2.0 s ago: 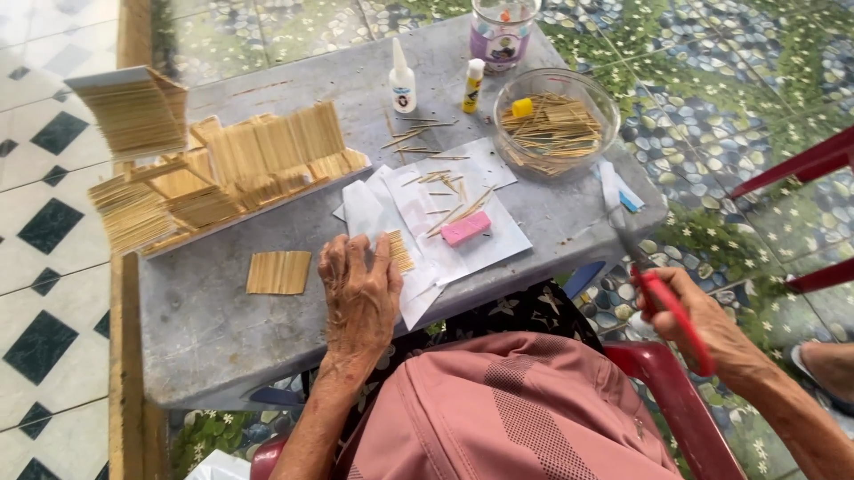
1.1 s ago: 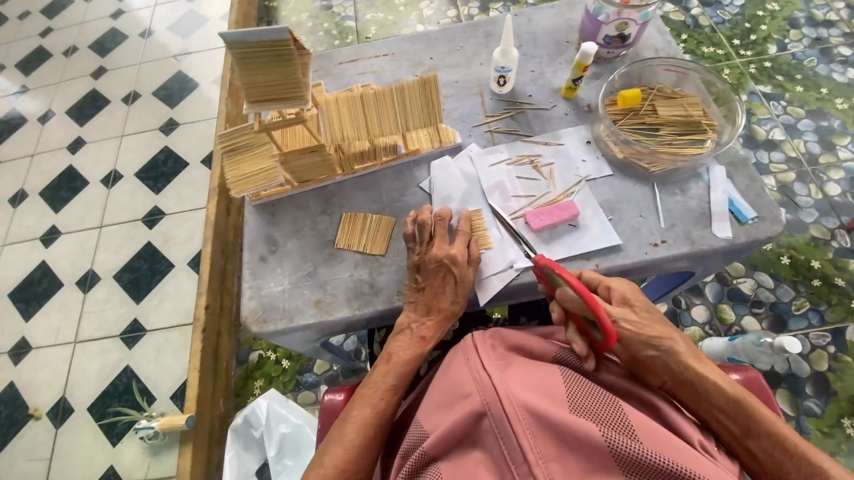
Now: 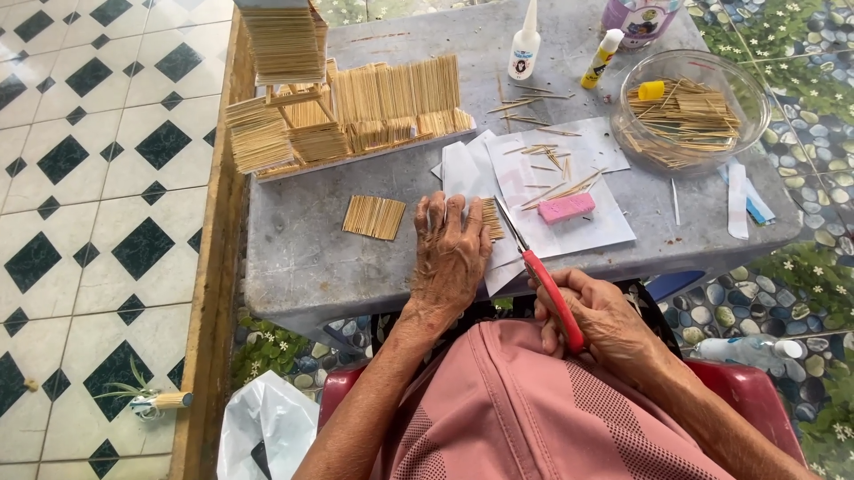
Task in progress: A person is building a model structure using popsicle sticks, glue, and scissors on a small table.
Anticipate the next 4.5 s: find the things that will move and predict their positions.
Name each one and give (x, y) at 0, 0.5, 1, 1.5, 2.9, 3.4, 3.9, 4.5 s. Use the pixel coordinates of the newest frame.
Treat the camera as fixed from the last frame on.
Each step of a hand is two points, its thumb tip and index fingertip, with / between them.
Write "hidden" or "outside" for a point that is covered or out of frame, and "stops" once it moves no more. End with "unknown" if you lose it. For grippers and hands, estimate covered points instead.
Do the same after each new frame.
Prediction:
red-handled scissors: (532, 261) (574, 230) (602, 180) (608, 190) stops
small pink block: (566, 207) (566, 207) (566, 207) (566, 207) (566, 207) (566, 210) (566, 213) (506, 202)
right hand: (545, 287)/(536, 285) (591, 266)/(585, 256) (619, 211)/(622, 181) (527, 226)/(487, 202) (508, 213)/(480, 203) (548, 203)/(532, 188) (564, 227)/(559, 204) (492, 200)/(500, 172)

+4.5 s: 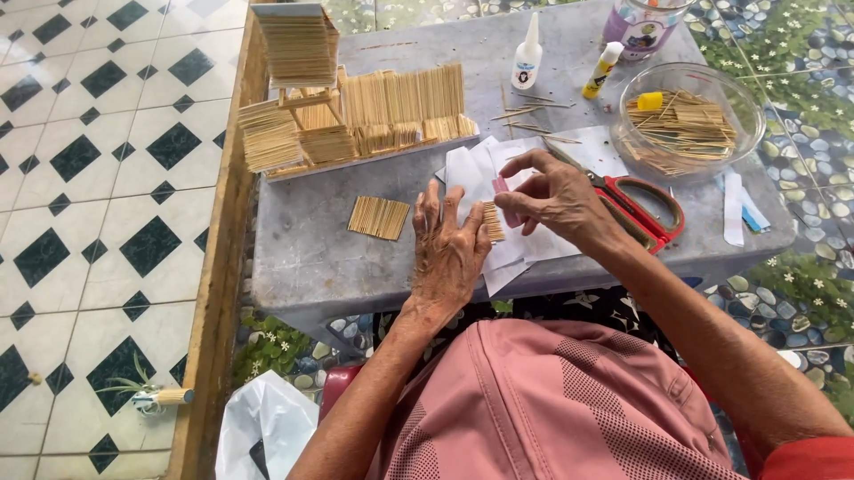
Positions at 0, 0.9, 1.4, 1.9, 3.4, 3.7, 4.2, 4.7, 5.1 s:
small pink block: (507, 201) (528, 192) (528, 188) (528, 188) (536, 199) (536, 198) (487, 216) stops
left hand: (482, 224)/(478, 207) (482, 232)/(478, 208) (481, 230)/(474, 203) (470, 220)/(475, 200) (461, 212)/(471, 194) (461, 214)/(471, 197) (456, 212)/(465, 188) (467, 218)/(468, 212) (471, 220)/(473, 216)
right hand: (493, 199)/(502, 172) (517, 178)/(527, 165) (524, 232)/(484, 204) (513, 229)/(482, 197) (558, 220)/(520, 183) (553, 223)/(522, 180) (491, 249)/(475, 199) stops

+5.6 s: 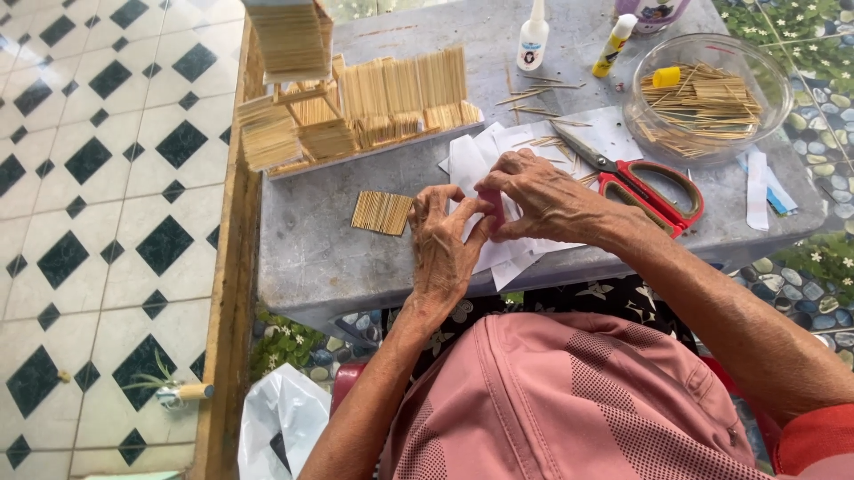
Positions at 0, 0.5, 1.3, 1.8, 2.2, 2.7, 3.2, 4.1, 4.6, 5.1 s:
left hand: (489, 219)/(482, 215) (499, 219)/(495, 196) (509, 224)/(497, 192) (506, 221)/(495, 193) (506, 225)/(494, 194) (505, 227)/(493, 195) (506, 227)/(492, 195) (489, 220)/(486, 199) (467, 211)/(475, 196) (486, 219)/(485, 202)
right hand: (491, 235)/(483, 196) (549, 228)/(507, 210) (542, 220)/(513, 218) (545, 223)/(512, 219) (543, 215)/(516, 214) (532, 212)/(510, 219) (534, 223)/(511, 228) (500, 240)/(491, 187) (499, 240)/(484, 186) (497, 237)/(480, 182)

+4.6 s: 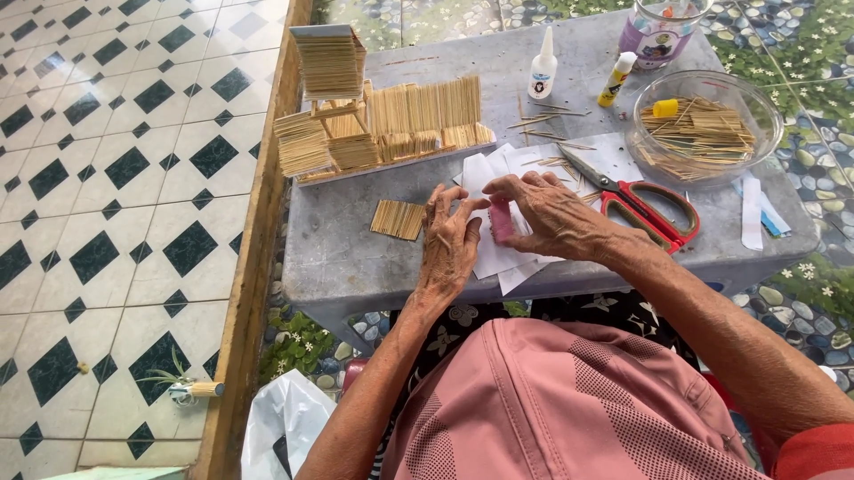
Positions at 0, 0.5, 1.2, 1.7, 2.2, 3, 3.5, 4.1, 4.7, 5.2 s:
red-handled scissors: (618, 191) (618, 191) (620, 190) (619, 189) (558, 253) (554, 255) (553, 255) (603, 198) (588, 193) (594, 192)
left hand: (478, 218)/(486, 206) (495, 227)/(494, 210) (513, 237)/(505, 217) (518, 238)/(507, 214) (518, 239)/(505, 214) (516, 242)/(506, 215) (516, 241)/(505, 216) stops
right hand: (506, 245)/(493, 196) (504, 243)/(490, 192) (633, 220)/(640, 190) (648, 212)/(626, 220) (583, 280)/(559, 283) (573, 283)/(549, 287) (570, 283)/(549, 287) (632, 237)/(624, 196) (613, 223)/(605, 184) (547, 236)/(526, 207)

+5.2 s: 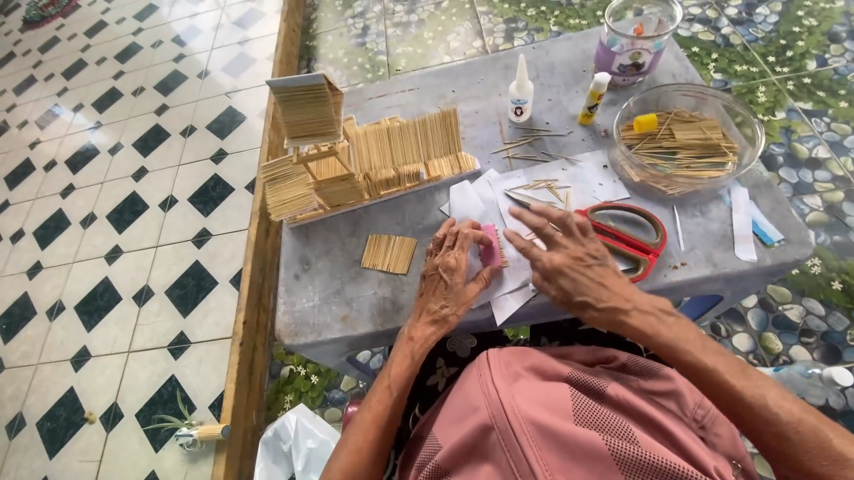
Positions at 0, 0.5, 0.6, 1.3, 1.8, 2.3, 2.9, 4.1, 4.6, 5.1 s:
red-handled scissors: (580, 221) (580, 221) (580, 221) (578, 220) (585, 265) (566, 294) (558, 283) (540, 288) stops
left hand: (500, 269)/(491, 246) (499, 267)/(489, 247) (500, 267)/(489, 246) (498, 266)/(490, 243) (498, 274)/(488, 246) (497, 270)/(487, 244) (508, 268)/(490, 246) (505, 268)/(490, 245) (507, 264)/(497, 234) (495, 258)/(514, 236)
right hand: (536, 265)/(513, 237) (559, 254)/(549, 232) (566, 252)/(558, 235) (602, 248)/(599, 215) (601, 302)/(612, 273) (591, 335)/(593, 303) (579, 309)/(561, 315) (545, 315)/(538, 318) (546, 315)/(535, 315) (551, 318)/(543, 315)

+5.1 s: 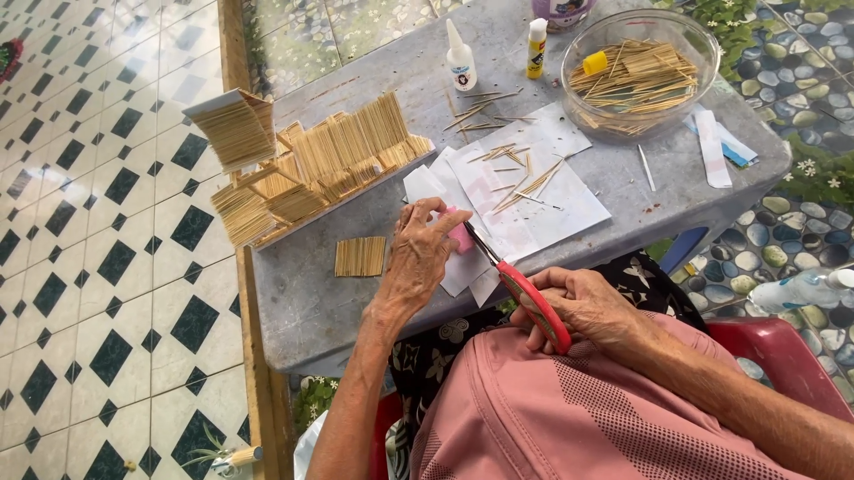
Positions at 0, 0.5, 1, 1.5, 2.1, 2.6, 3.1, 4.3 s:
red-handled scissors: (504, 268) (505, 267) (506, 268) (505, 269) (502, 272) (502, 273) (503, 273) (564, 171)
small pink block: (458, 232) (459, 235) (453, 233) (444, 238) (428, 236) (375, 213) stops
left hand: (457, 242)/(471, 216) (459, 241)/(467, 219) (456, 242)/(461, 219) (440, 242)/(445, 226) (415, 238)/(418, 229) (364, 216)/(363, 202) (478, 250)/(443, 218) (470, 256)/(439, 221)
right hand: (515, 297)/(511, 293) (517, 298)/(513, 294) (517, 296)/(515, 295) (518, 299)/(514, 295) (513, 302)/(508, 295) (516, 302)/(508, 295) (515, 302)/(510, 293) (582, 201)/(589, 160)

